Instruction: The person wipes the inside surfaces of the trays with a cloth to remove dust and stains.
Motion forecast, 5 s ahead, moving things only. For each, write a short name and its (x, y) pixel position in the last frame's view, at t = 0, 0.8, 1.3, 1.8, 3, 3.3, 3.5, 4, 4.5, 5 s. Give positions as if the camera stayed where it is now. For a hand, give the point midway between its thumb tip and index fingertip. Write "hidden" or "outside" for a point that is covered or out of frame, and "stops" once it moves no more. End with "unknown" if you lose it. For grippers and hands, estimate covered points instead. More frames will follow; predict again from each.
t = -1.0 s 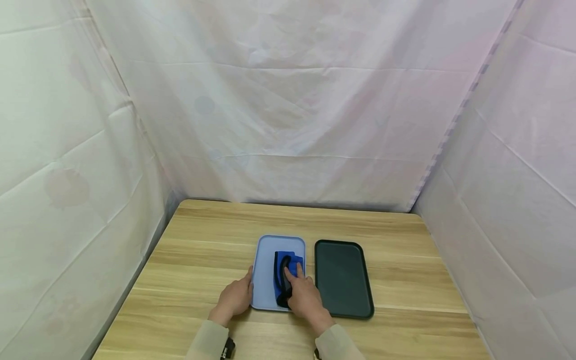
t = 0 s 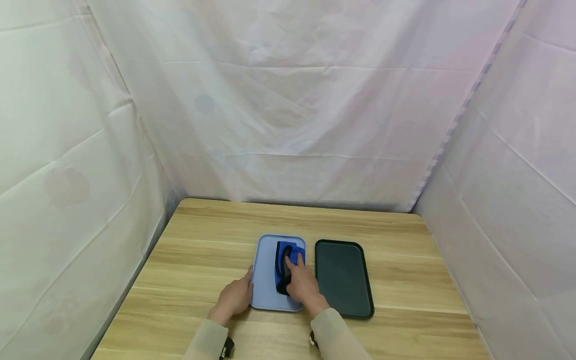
blue cloth with black trim: (289, 264) (289, 258) (286, 256) (280, 255) (271, 255) (272, 255) (272, 256) (273, 257) (277, 257) (312, 258)
left hand: (251, 277) (251, 277) (251, 277) (251, 277) (251, 277) (251, 277) (252, 277) (252, 277) (255, 273) (293, 286)
right hand: (288, 274) (287, 265) (283, 264) (277, 264) (267, 264) (268, 264) (269, 265) (271, 264) (282, 258) (318, 262)

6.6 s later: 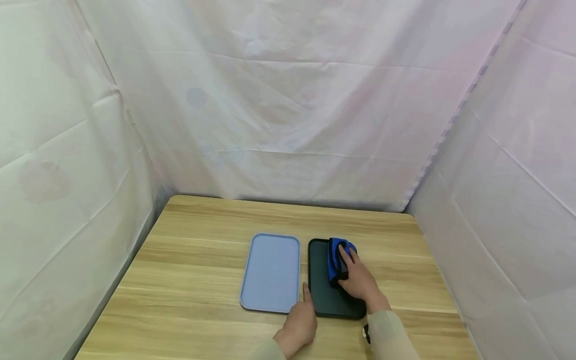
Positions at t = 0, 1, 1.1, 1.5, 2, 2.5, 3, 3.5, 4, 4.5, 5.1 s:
blue cloth with black trim: (341, 260) (337, 260) (336, 261) (330, 260) (325, 260) (323, 261) (323, 266) (324, 271) (323, 275) (325, 279) (332, 282)
right hand: (340, 266) (336, 267) (335, 266) (329, 267) (325, 267) (324, 268) (324, 275) (324, 282) (324, 286) (329, 289) (338, 292)

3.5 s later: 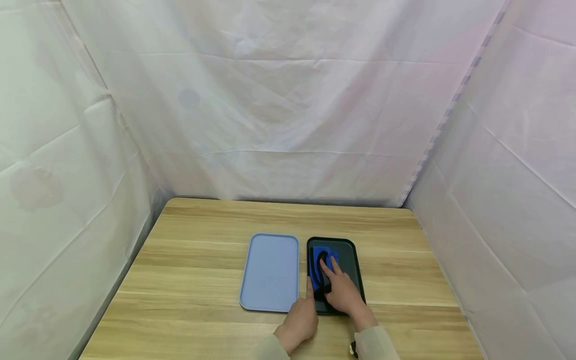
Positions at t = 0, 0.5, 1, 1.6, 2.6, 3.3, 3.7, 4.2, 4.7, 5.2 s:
blue cloth with black trim: (323, 269) (322, 273) (325, 277) (331, 279) (340, 281) (340, 276) (341, 272) (340, 267) (340, 263) (339, 261)
right hand: (324, 280) (324, 284) (329, 287) (338, 290) (347, 291) (345, 285) (345, 280) (344, 273) (344, 268) (342, 267)

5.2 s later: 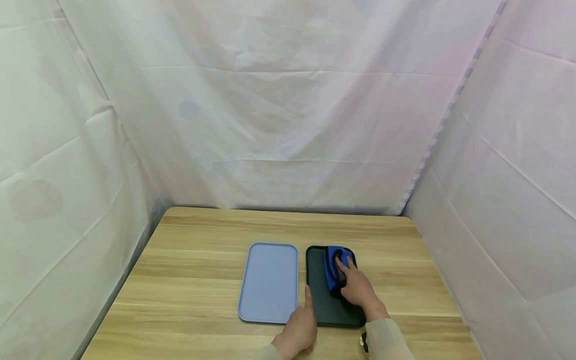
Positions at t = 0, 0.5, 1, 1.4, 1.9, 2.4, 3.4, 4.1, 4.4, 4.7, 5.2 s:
blue cloth with black trim: (338, 269) (335, 269) (328, 269) (324, 268) (323, 271) (322, 276) (322, 283) stops
right hand: (342, 275) (337, 274) (331, 274) (327, 275) (325, 278) (326, 283) (326, 294) (326, 297) (327, 297) (327, 297) (333, 289)

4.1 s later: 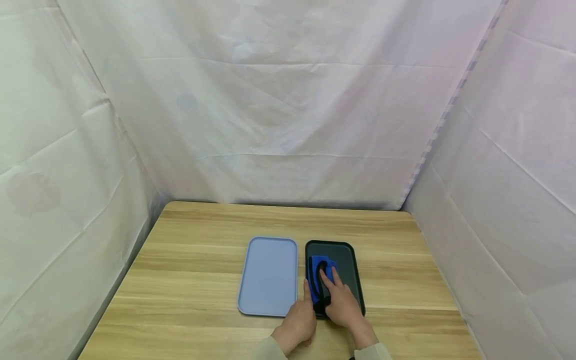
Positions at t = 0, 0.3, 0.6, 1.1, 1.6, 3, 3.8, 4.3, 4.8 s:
blue cloth with black trim: (321, 280) (322, 280) (322, 280) (323, 278) (335, 270) (375, 258) stops
right hand: (325, 291) (326, 291) (326, 291) (332, 284) (344, 274) (387, 263) (384, 268) (374, 262) (372, 260)

